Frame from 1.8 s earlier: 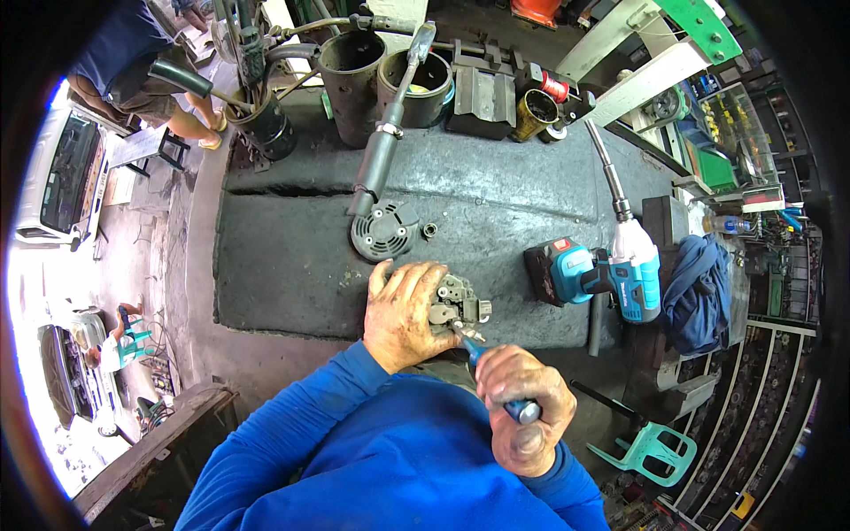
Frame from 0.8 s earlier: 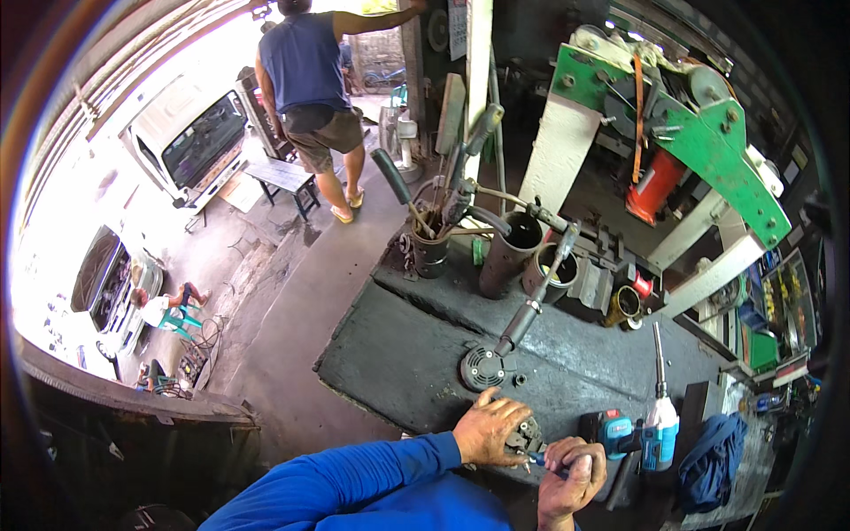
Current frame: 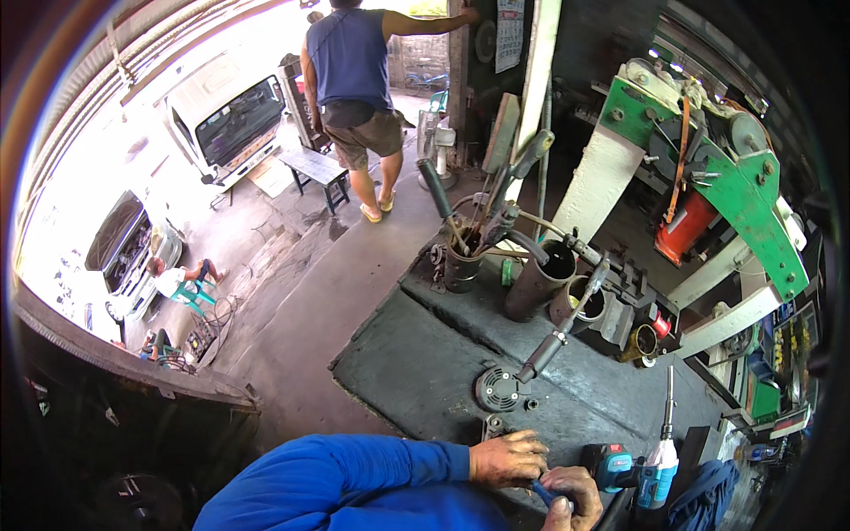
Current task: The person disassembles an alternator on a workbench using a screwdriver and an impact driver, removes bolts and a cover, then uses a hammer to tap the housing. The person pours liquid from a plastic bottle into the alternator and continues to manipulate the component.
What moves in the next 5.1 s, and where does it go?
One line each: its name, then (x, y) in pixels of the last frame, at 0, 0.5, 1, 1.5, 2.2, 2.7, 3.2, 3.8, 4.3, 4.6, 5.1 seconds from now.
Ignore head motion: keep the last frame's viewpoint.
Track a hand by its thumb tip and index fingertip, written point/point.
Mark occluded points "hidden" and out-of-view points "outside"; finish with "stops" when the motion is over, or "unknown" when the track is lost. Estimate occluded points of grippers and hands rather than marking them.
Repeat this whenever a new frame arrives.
gray metal alternator: (511, 454) (511, 457) (512, 456) (521, 464) (522, 462) (523, 461) (512, 463) (513, 458) (516, 457) (522, 459) (522, 471)
blue-handled screwdriver: (545, 494) (551, 470) (555, 462) (560, 498) (563, 483) (564, 476) (562, 473) (555, 457) (559, 462) (561, 464) (558, 470)
left hand: (522, 486)/(535, 476) (514, 486)/(513, 484) (511, 485)/(511, 485) (510, 495)/(545, 450) (519, 474)/(535, 433) (521, 472)/(535, 437) (522, 481)/(537, 467) (510, 483)/(521, 477) (510, 481)/(531, 467) (523, 468)/(547, 439) (525, 462)/(540, 445)
right hand: (559, 498)/(551, 487) (553, 507)/(555, 494) (539, 499)/(527, 495) (553, 525)/(541, 506) (592, 519)/(565, 501) (592, 481)/(571, 474) (582, 487)/(561, 487) (543, 503)/(541, 496) (580, 464)/(563, 459) (541, 474)/(577, 463) (543, 480)/(557, 458)

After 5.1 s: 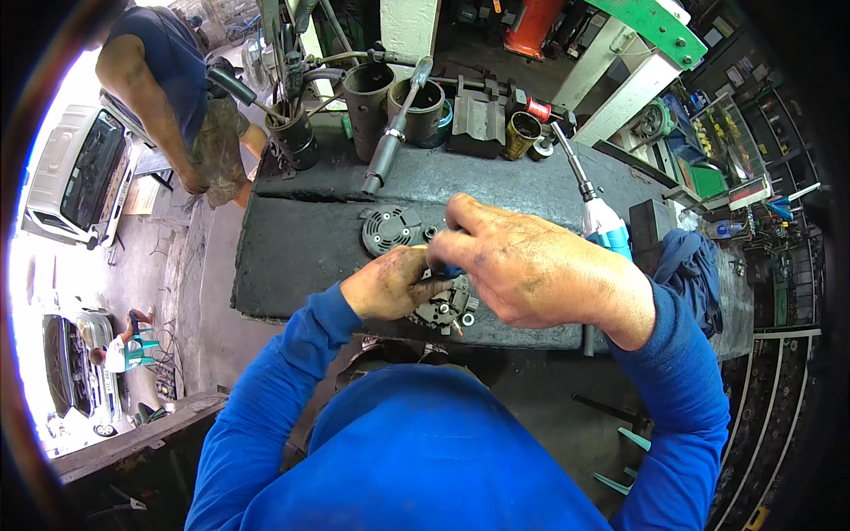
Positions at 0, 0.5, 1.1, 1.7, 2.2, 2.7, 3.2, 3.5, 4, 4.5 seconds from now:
blue-handled screwdriver: (452, 265) (461, 268) (459, 269) (455, 272) (472, 253) (495, 275) (504, 299) (490, 307) (449, 298) (440, 297)
left hand: (441, 290)/(449, 265) (455, 290)/(463, 263) (452, 289)/(460, 262) (459, 295)/(460, 262) (457, 278)/(458, 242) (437, 299)/(447, 274) (427, 308)/(438, 279) (432, 308)/(441, 279) (434, 305)/(441, 280) (442, 313)/(442, 297)
right hand: (439, 286)/(443, 252) (460, 277)/(463, 245) (445, 276)/(454, 244) (451, 290)/(439, 244) (444, 263)/(450, 224) (542, 218)/(441, 229) (575, 263)/(477, 257) (553, 280)/(468, 275) (465, 275)/(442, 286) (449, 319)/(432, 282)

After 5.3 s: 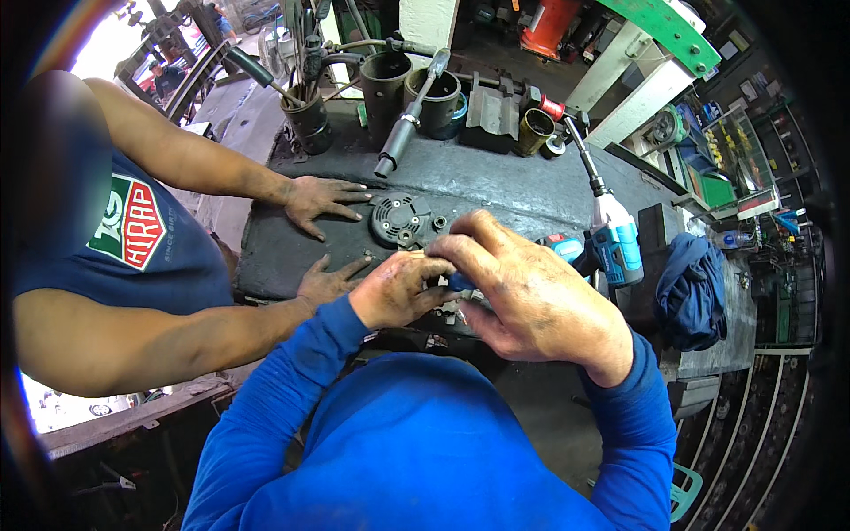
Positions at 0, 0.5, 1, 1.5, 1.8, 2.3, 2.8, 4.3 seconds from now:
gray metal alternator: (445, 299) (444, 307) (443, 286) (445, 289) (449, 285) (452, 284) (452, 286) (436, 281)
blue-handled screwdriver: (460, 280) (467, 275) (471, 271) (488, 291) (534, 277) (545, 280) (557, 283) (533, 240)
small black brush holder: hidden hidden hidden hidden (441, 281) (441, 281) (445, 279) (358, 230)
left hand: (456, 299)/(457, 273) (457, 297)/(464, 266) (431, 297)/(442, 268) (439, 290)/(444, 273) (436, 294)/(448, 269) (433, 293)/(445, 269) (437, 292)/(445, 273) (338, 225)/(361, 224)
right hand: (451, 307)/(438, 249) (459, 296)/(465, 254) (465, 264)/(481, 227) (579, 266)/(455, 264) (667, 278)/(547, 248) (644, 281)/(547, 255) (641, 283)/(554, 261) (567, 242)/(518, 238)

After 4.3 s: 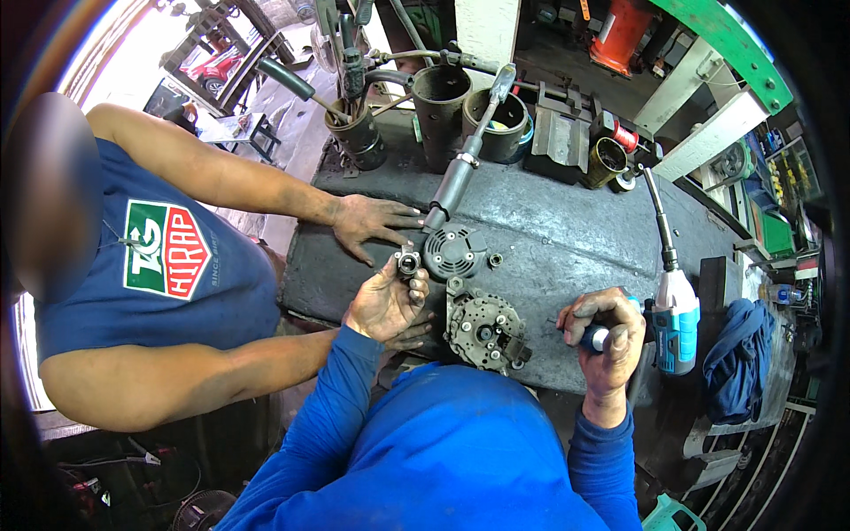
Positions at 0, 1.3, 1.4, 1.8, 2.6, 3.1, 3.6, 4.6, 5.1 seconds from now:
blue-handled screwdriver: (588, 337) (544, 356) (542, 356) (552, 311) stops
teal cordless impact driver: (671, 323) (671, 323) (671, 323) (671, 323) (671, 323) (665, 339) (641, 430) (586, 428) (568, 408)
small black brush holder: (408, 263) (491, 249) (494, 250) hidden hidden hidden hidden (479, 281) (479, 281)
left hand: (387, 255)/(412, 257) (488, 271)/(494, 251) (486, 275)/(494, 256) (491, 254)/(490, 231) (460, 385)/(455, 287) (476, 373)/(465, 280) (441, 366)/(438, 293) (475, 379)/(458, 293) (474, 379)/(464, 293)
right hand: (624, 342)/(574, 310) (555, 369)/(564, 366) (552, 373)/(560, 369) (547, 340)/(563, 325) (554, 357)/(563, 349) (624, 314)/(647, 293) (625, 420)/(634, 406) (573, 456)/(588, 422) (585, 450)/(589, 412)

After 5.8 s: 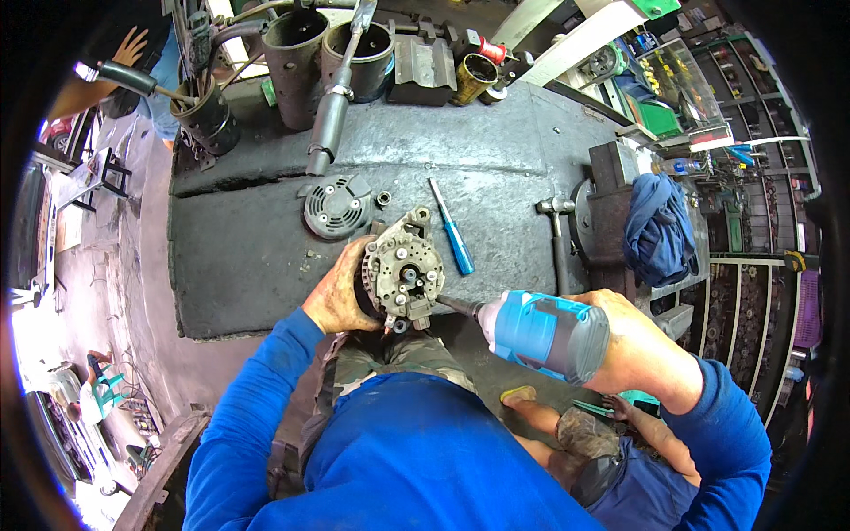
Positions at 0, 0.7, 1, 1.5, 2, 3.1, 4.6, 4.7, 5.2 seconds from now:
teal cordless impact driver: (545, 336) (550, 342) (561, 342) (552, 344) (548, 350) (556, 342) (541, 359) stops
left hand: (385, 324)/(376, 237) (385, 329)/(375, 236) (386, 326)/(373, 237) (388, 327)/(373, 237) (388, 328)/(375, 238) (389, 335)/(354, 240) (397, 319)/(385, 234) stops
right hand: (556, 382)/(549, 329) (554, 376)/(550, 322) (558, 370)/(562, 316) (557, 378)/(555, 337) (551, 386)/(549, 347) (563, 375)/(568, 353) (550, 395)/(548, 352) stops

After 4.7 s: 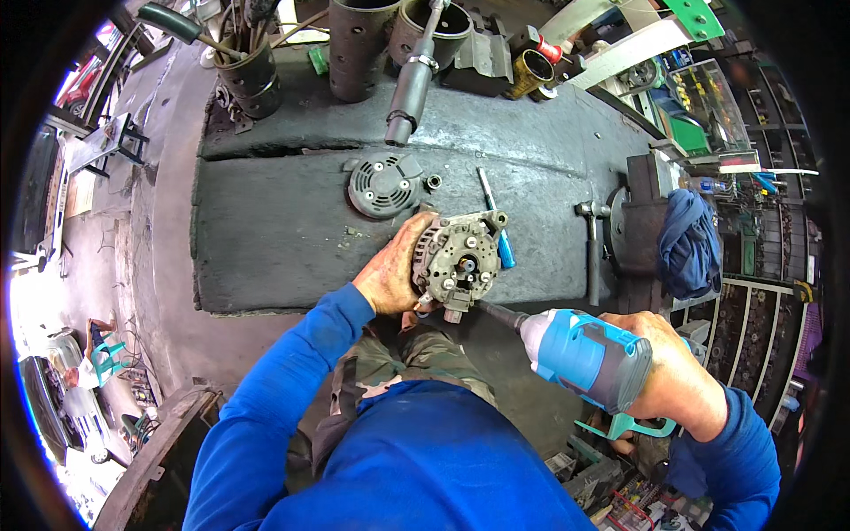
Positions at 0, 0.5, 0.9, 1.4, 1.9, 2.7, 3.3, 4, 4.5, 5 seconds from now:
gray metal alternator: (458, 262) (455, 255) (452, 254) (436, 244) (404, 244) (421, 248) (436, 257) (415, 266) (457, 253) (457, 253)
teal cordless impact driver: (584, 356) (581, 352) (584, 352) (613, 357) (617, 307) (612, 292) (596, 297) (639, 261) (636, 289) (638, 418)
left hand: (436, 302)/(431, 214) (434, 295)/(431, 209) (433, 295)/(428, 210) (420, 292)/(420, 205) (423, 314)/(372, 240) (439, 295)/(397, 235) (430, 304)/(413, 227) (409, 309)/(396, 219) (497, 272)/(487, 227) (640, 399)/(663, 388)
right hand: (592, 393)/(595, 351) (587, 390)/(594, 349) (584, 388)/(591, 350) (609, 393)/(615, 344) (613, 345)/(613, 298) (604, 327)/(602, 290) (615, 329)/(608, 289) (620, 289)/(624, 265) (613, 298)/(614, 286) (603, 422)/(625, 406)

